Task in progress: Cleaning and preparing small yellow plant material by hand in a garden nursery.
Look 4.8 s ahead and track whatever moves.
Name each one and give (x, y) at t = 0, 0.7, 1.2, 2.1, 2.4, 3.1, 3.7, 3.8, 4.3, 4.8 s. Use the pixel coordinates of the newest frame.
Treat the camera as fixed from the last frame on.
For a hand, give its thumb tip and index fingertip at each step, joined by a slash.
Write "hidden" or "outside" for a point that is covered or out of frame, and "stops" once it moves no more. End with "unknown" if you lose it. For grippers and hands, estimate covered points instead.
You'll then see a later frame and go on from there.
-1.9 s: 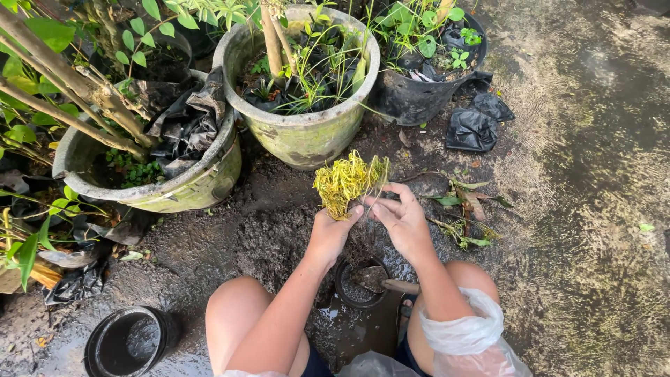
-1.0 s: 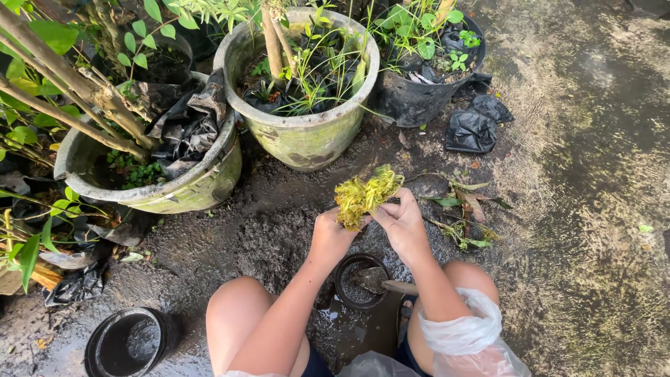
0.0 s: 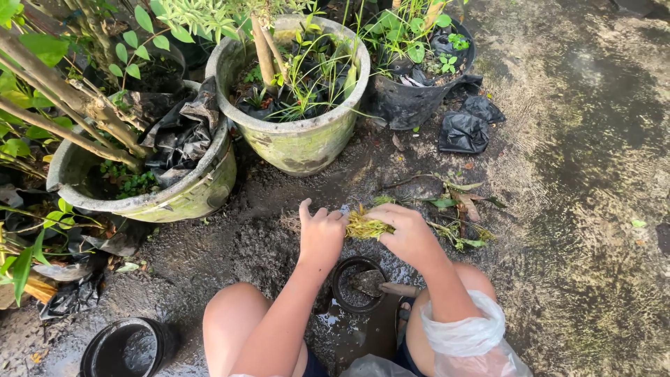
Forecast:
yellow plant clump with roots: (366, 224) (379, 218) (378, 216) (363, 197) (363, 188) (363, 192) (369, 191) (371, 187) (407, 172) (477, 161)
yellow plant clump with roots: hidden hidden hidden hidden hidden hidden hidden hidden (311, 184) (262, 185)
left hand: (341, 222)/(342, 220) (344, 230)/(347, 227) (345, 228)/(347, 228) (384, 229)/(378, 222) (364, 218)/(363, 221) (372, 208)/(370, 211) (370, 214)/(370, 219) (363, 214)/(364, 222) (333, 194)/(330, 194) (284, 185)/(297, 196)
right hand: (382, 230)/(366, 214) (393, 219)/(393, 209) (398, 219)/(395, 208) (372, 219)/(370, 217) (389, 204)/(386, 204) (368, 219)/(368, 216) (375, 210)/(378, 223) (380, 206)/(381, 218) (392, 196)/(389, 198) (451, 178)/(445, 175)

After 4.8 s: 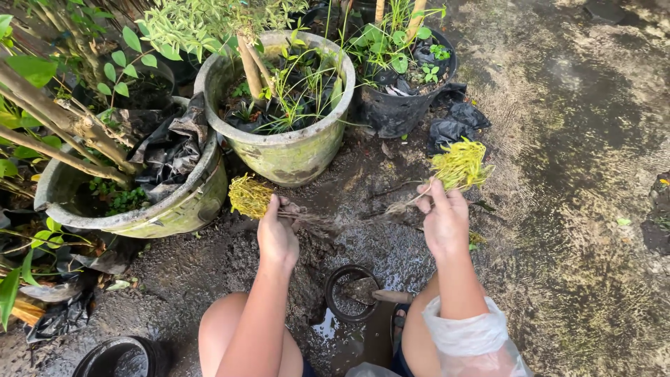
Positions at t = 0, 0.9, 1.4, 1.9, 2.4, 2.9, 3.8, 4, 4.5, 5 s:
yellow plant clump with roots: (459, 165) (368, 189) (355, 198) (347, 207) (351, 214) (349, 208) (351, 214) (342, 216) (348, 216) (347, 218)
yellow plant clump with roots: (250, 196) (304, 192) (307, 196) (296, 194) (317, 197) (273, 190) (325, 199) (294, 192) (309, 195) (316, 197)
left hand: (271, 194)/(285, 205) (317, 204)/(325, 210) (338, 208)/(333, 200) (333, 207)/(320, 196) (348, 217)/(336, 210) (309, 199)/(299, 195) (339, 216)/(333, 215) (321, 206)/(314, 198) (339, 212)/(328, 206) (337, 215)/(329, 209)
right hand: (434, 182)/(428, 180) (366, 214)/(362, 221) (359, 220)/(360, 230) (359, 222)/(360, 233) (353, 228)/(354, 236) (363, 224)/(363, 231) (360, 226)/(361, 238) (370, 226)/(368, 234) (360, 229)/(370, 242) (359, 228)/(373, 242)

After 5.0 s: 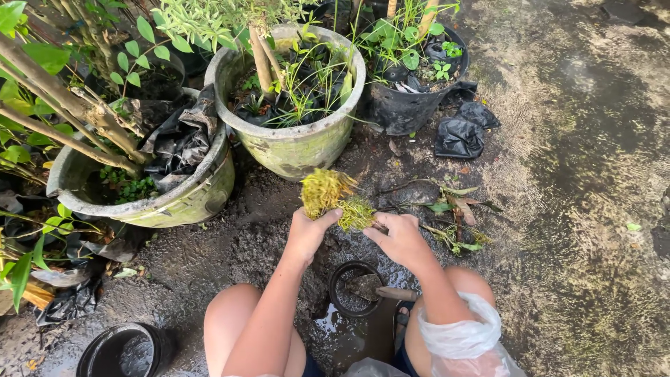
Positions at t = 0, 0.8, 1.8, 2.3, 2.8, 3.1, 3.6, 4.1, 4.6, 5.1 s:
yellow plant clump with roots: (355, 214) (351, 216) (390, 188) (395, 191) (391, 201) (407, 195) (423, 190) (385, 204) (413, 193) (383, 200)
yellow plant clump with roots: (325, 192) (306, 189) (333, 192) (343, 193) (345, 197) (344, 196) (339, 194) (347, 199) (339, 190) (343, 193)
left hand: (344, 210)/(337, 205) (338, 202)/(329, 198) (332, 210)/(335, 216) (342, 204)/(342, 221) (336, 210)/(335, 227) (335, 207)/(334, 224) (338, 208)/(336, 223) (353, 211)/(349, 224) (342, 202)/(339, 216) (346, 210)/(346, 215)
right hand: (366, 225)/(380, 239) (365, 231)/(378, 240) (368, 214)/(378, 216) (372, 205)/(376, 213) (365, 220)/(371, 210) (383, 217)/(387, 200) (395, 207)/(403, 189) (357, 222)/(363, 214) (384, 205)/(390, 209) (360, 223)/(364, 226)

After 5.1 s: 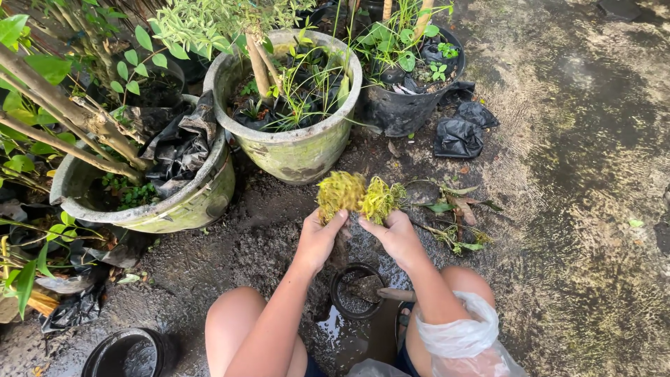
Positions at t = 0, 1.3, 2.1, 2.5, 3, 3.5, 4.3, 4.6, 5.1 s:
yellow plant clump with roots: (380, 200) (377, 197) (359, 206) (366, 208) (364, 208) (361, 210) (342, 224) (362, 217) (361, 209)
yellow plant clump with roots: (340, 194) (325, 197) (303, 191) (330, 200) (334, 203) (338, 206) (309, 214) (314, 212) (291, 199)
left hand: (344, 211)/(344, 216) (350, 212)/(335, 210) (334, 204)/(326, 207) (354, 210)/(344, 211) (358, 212)/(351, 215) (360, 220)/(352, 225) (329, 225)/(325, 228) (333, 227)/(326, 228) (316, 213)/(313, 210)
right hand: (359, 223)/(363, 226) (374, 215)/(373, 226) (366, 223)/(387, 236) (364, 225)/(377, 238) (359, 229)/(368, 239) (357, 224)/(357, 229) (341, 235)/(349, 257) (362, 235)/(358, 248) (361, 228)/(353, 238)

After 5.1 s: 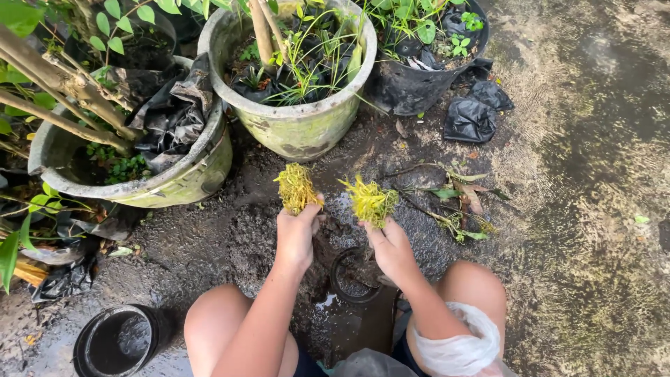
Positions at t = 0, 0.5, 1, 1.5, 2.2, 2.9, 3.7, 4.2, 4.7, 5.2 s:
yellow plant clump with roots: (372, 201) (348, 227) (363, 227) (370, 209) (367, 197) (386, 201) (440, 189) (450, 186) (369, 204) (426, 186)
yellow plant clump with roots: (296, 187) (301, 216) (325, 205) hidden hidden (339, 190) (295, 174) (304, 177) (309, 180) (313, 183)
left hand: (323, 204)/(320, 200) (328, 234)/(326, 232) (335, 229)/(338, 221) (371, 226)/(369, 218) (348, 212)/(349, 212) (348, 213)/(351, 218) (312, 192)/(311, 189) (323, 197)/(319, 190) (351, 226)/(353, 224) (329, 205)/(326, 207)
right hand: (370, 223)/(361, 231) (353, 247)/(358, 265) (363, 243)/(359, 261) (352, 226)/(375, 245) (351, 219)/(356, 232) (361, 218)/(366, 234) (403, 201)/(406, 199) (421, 200)/(414, 204) (352, 225)/(363, 243) (401, 206)/(391, 212)

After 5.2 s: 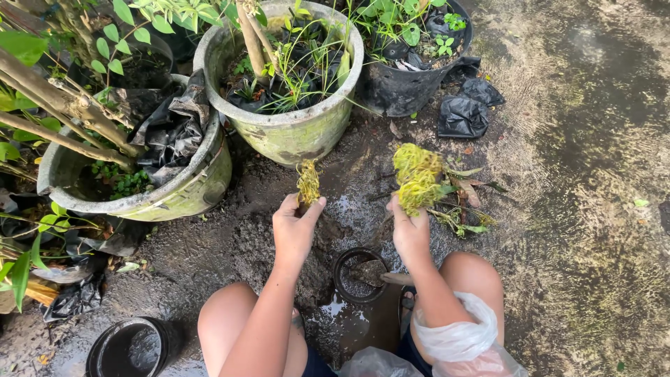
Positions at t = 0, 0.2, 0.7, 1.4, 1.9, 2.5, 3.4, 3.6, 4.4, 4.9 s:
yellow plant clump with roots: (418, 178) (364, 200) (366, 199) (362, 205) (360, 219) (369, 200) (378, 207) (367, 215) (376, 189) (323, 172)
left hand: (324, 203)/(322, 205) (349, 220)/(345, 218) (343, 212)/(341, 212) (337, 206)/(336, 200) (358, 237)/(354, 190) (359, 228)/(344, 210) (363, 239)/(339, 194) (360, 235)/(354, 202) (337, 209)/(340, 207) (346, 198)/(349, 202)
right hand: (394, 200)/(385, 206) (343, 225)/(356, 235) (349, 214)/(365, 229) (346, 226)/(371, 242) (365, 232)/(374, 246) (353, 230)/(362, 240) (350, 197)/(350, 194) (353, 197)/(349, 193) (376, 199)/(373, 185) (342, 223)/(354, 200)

